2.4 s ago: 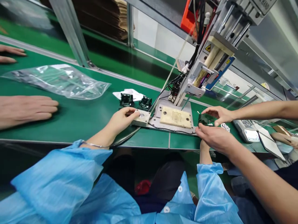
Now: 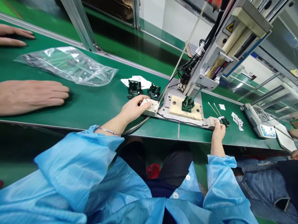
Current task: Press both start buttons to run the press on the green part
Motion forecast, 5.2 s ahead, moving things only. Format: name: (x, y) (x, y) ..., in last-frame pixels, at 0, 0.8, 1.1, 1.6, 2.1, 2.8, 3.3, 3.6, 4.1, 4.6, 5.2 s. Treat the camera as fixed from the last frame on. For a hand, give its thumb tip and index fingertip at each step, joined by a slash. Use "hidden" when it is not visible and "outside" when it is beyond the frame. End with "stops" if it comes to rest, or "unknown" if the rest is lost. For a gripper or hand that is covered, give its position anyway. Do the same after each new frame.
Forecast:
left hand: (151, 103)/(150, 100) (144, 98)/(144, 105) (144, 99)/(145, 102) stops

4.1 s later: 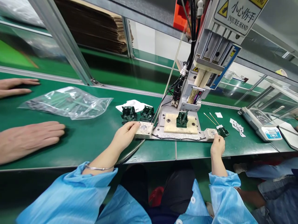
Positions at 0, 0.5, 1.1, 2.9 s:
right hand: (217, 134)/(215, 136) (217, 134)/(215, 136) (217, 134)/(215, 136) (183, 118)/(186, 121)

